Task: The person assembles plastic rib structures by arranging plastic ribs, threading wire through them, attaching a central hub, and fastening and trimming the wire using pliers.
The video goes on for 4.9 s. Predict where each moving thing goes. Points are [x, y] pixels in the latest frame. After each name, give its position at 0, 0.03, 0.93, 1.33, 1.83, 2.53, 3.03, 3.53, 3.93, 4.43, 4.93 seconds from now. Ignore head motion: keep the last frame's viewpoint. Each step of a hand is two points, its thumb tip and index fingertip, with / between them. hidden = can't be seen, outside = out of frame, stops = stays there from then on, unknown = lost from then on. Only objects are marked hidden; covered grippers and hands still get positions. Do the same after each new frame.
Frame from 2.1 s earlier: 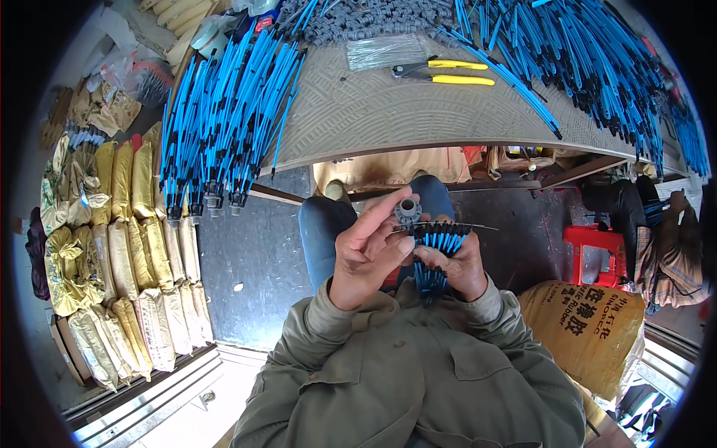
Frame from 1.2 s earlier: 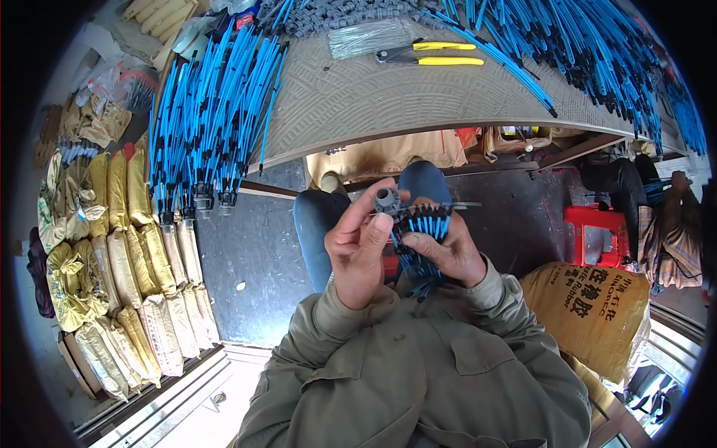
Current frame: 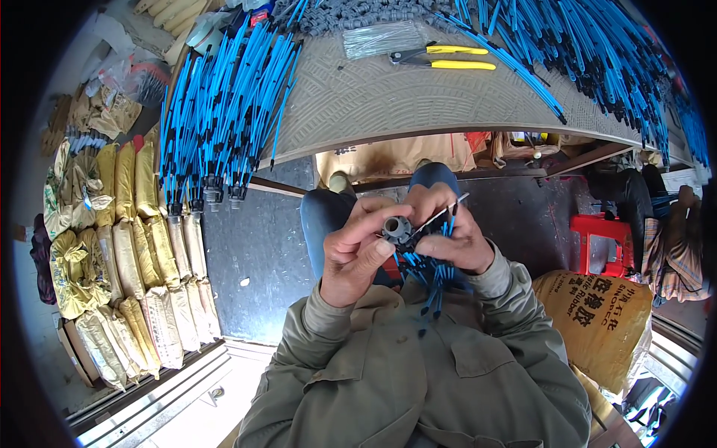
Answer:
bundle of blue plastic ribs: [426, 255] [425, 254] [438, 242] [442, 254] [437, 262] [435, 251] [496, 184] [522, 199] [422, 248] [415, 233] [409, 225]
short gray plastic hub: [395, 228] [395, 229] [401, 231] [408, 245] [402, 252] [406, 240] [505, 127] [546, 128] [407, 202] [383, 203] [378, 201]
left hand: [388, 246]/[398, 208] [390, 247]/[398, 208] [390, 240]/[409, 217] [400, 250]/[413, 233] [391, 256]/[408, 236] [388, 243]/[415, 228] [428, 222]/[442, 172] [428, 259]/[421, 204] [409, 231]/[404, 179] [390, 219]/[387, 184] [384, 216]/[376, 181]
right hand: [417, 241]/[415, 216] [420, 241]/[417, 215] [424, 247]/[423, 230] [427, 271]/[418, 224] [421, 273]/[421, 249] [419, 257]/[415, 244] [510, 147]/[494, 151] [543, 153]/[528, 140] [405, 228]/[417, 222] [393, 232]/[406, 215] [409, 226]/[414, 214]

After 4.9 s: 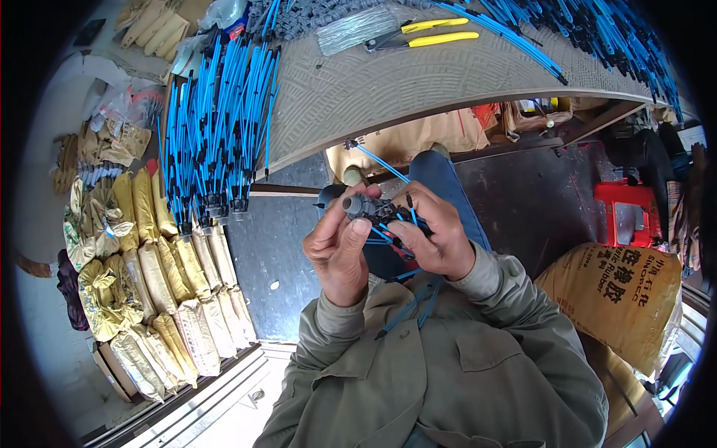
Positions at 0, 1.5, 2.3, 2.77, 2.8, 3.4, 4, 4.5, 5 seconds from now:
bundle of blue plastic ribs: [394, 226] [388, 239] [404, 246] [405, 254] [405, 254] [440, 269] [282, 332] [279, 292] [288, 287]
short gray plastic hub: [358, 206] [356, 230] [368, 247] [374, 257] [377, 258] [417, 300] [278, 344] [278, 308] [293, 306]
yellow-handled pliers: [417, 35] [417, 35] [417, 35] [417, 35] [417, 35] [417, 35] [394, 58] [413, 76] [324, 273]
left hand: [365, 222]/[356, 186] [370, 236]/[364, 203] [384, 260]/[378, 222] [412, 264]/[390, 235] [420, 260]/[393, 236] [452, 282]/[433, 279] [293, 329]/[276, 332] [297, 300]/[277, 297] [309, 297]/[284, 289]
right hand: [395, 227]/[400, 214] [420, 250]/[393, 228] [435, 251]/[412, 243] [438, 256]/[412, 251] [439, 259]/[413, 253] [450, 293]/[446, 270] [398, 68]/[410, 57] [404, 87]/[404, 89] [332, 266]/[327, 248]

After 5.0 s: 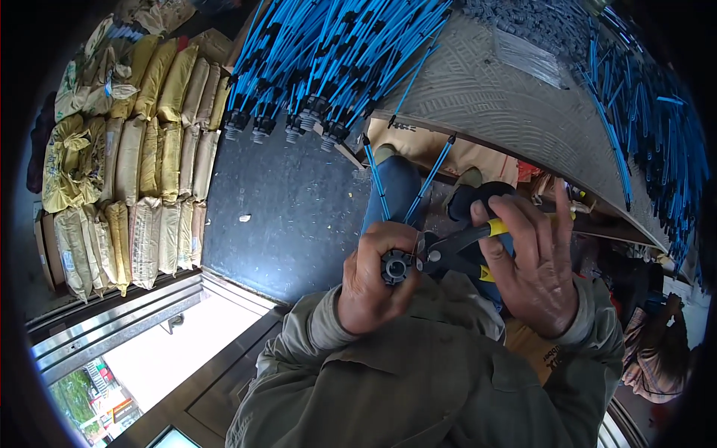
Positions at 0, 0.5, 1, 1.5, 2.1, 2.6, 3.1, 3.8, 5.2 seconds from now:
bundle of blue plastic ribs: [399, 241] [395, 247] [396, 243] [377, 257] [401, 280] [413, 257] [410, 261] [414, 241] [408, 269]
short gray plastic hub: [395, 267] [386, 272] [388, 264] [370, 275] [399, 300] [403, 275] [402, 281] [400, 260] [465, 298]
yellow-handled pliers: [476, 249] [472, 257] [480, 223] [454, 240] [471, 303] [480, 290] [478, 298] [464, 247] [450, 230]
left hand: [411, 262]/[408, 243] [405, 257]/[396, 248] [404, 254]/[396, 243] [381, 270]/[375, 256] [422, 331]/[437, 278] [423, 324]/[442, 249] [421, 332]/[446, 265] [439, 289]/[435, 233] [345, 326]/[326, 236]
right hand: [489, 246]/[492, 224] [493, 259]/[497, 238] [462, 190]/[467, 175] [448, 214]/[448, 207] [492, 334]/[464, 297] [512, 328]/[485, 281] [498, 313]/[477, 272] [471, 256]/[478, 233] [428, 278]/[423, 243]

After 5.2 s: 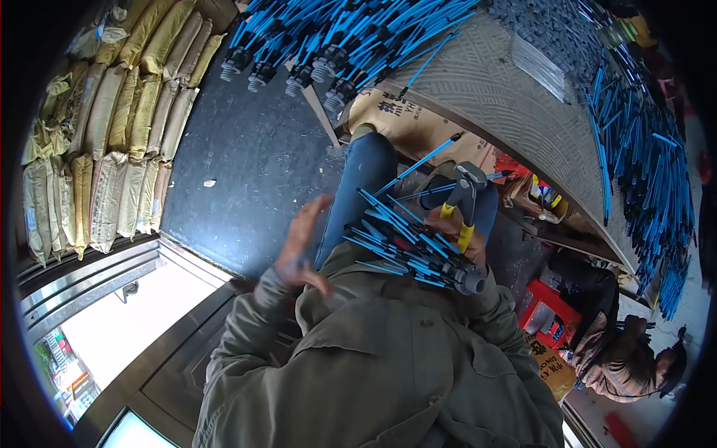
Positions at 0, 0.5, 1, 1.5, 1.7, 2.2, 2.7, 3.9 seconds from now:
bundle of blue plastic ribs: [409, 244] [406, 224] [428, 211] [408, 212] [411, 214] [422, 238] [428, 225] [412, 221]
short gray plastic hub: [468, 281] [385, 251] [390, 229] [384, 232] [391, 236] [383, 253] [392, 242] [393, 233]
yellow-handled pliers: [460, 207] [448, 207] [538, 212] [508, 219] [503, 228] [495, 263] [526, 254] [469, 239]
left hand: [326, 303]/[315, 198] [434, 265]/[429, 203] [442, 236]/[430, 216] [427, 239]/[422, 217] [430, 241]/[421, 218] [422, 308]/[447, 238] [430, 299]/[449, 228] [442, 275]/[435, 216]
right hand: [429, 256]/[429, 217] [403, 255]/[408, 209] [517, 200]/[537, 179] [482, 210]/[498, 184] [491, 227]/[503, 205] [494, 292]/[489, 236] [527, 314]/[491, 263] [471, 263]/[490, 237]

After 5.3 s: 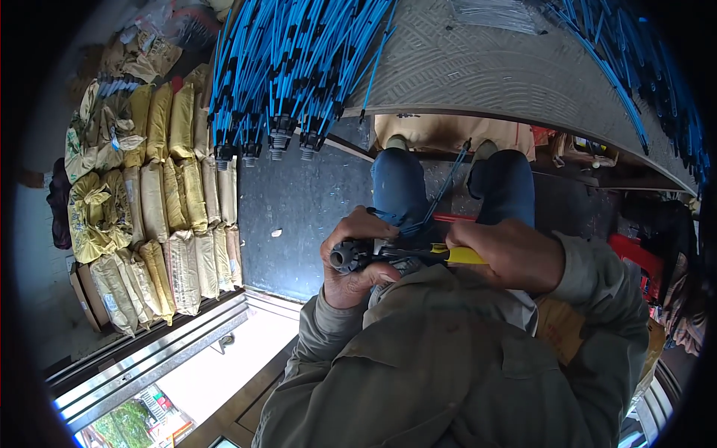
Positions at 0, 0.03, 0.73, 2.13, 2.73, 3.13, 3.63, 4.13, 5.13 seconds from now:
bundle of blue plastic ribs: [379, 244] [378, 245] [386, 256] [379, 273] [405, 278] [411, 260] [404, 294] [409, 301] [414, 296]
short gray plastic hub: [344, 258] [343, 258] [377, 264] hidden hidden hidden hidden hidden hidden
yellow-handled pliers: [443, 256] [442, 256] [493, 245] [533, 78] stops
left hand: [401, 292]/[384, 234] [402, 292]/[383, 234] [394, 307]/[403, 237] [287, 255]/[303, 232] [352, 255]/[367, 232] [380, 259]/[390, 236] [394, 289]/[401, 292] [393, 309]/[399, 299] [410, 313]/[411, 300]
right hand: [457, 276]/[456, 247] [453, 277]/[452, 249] [515, 273]/[513, 245] [387, 279]/[363, 251] [397, 315]/[384, 292] [418, 258]/[416, 246] [410, 300]/[408, 287] [417, 316]/[415, 288] [413, 299]/[420, 276]

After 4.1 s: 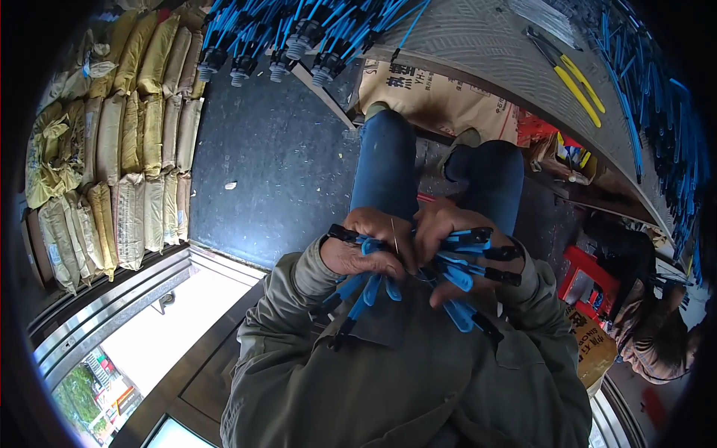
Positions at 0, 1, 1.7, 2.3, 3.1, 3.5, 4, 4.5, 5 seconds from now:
bundle of blue plastic ribs: [420, 272] [428, 266] [426, 277] [436, 232] [407, 169] [402, 199] [433, 268] [425, 281] [430, 266]
long gray plastic hub tube: hidden hidden hidden hidden hidden outside [456, 216] [433, 267] [423, 259]
left hand: [398, 280]/[402, 269] [420, 287]/[416, 271] [411, 293]/[411, 275] [428, 253]/[422, 233] [395, 184]/[406, 156] [393, 216]/[403, 190] [419, 285]/[440, 258] [406, 292]/[429, 257] [415, 288]/[428, 257]
right hand: [431, 292]/[433, 256] [432, 270]/[444, 242] [419, 257]/[429, 245] [441, 218]/[457, 208] outside outside [501, 181]/[479, 174] [462, 248]/[442, 247] [488, 284]/[460, 183]

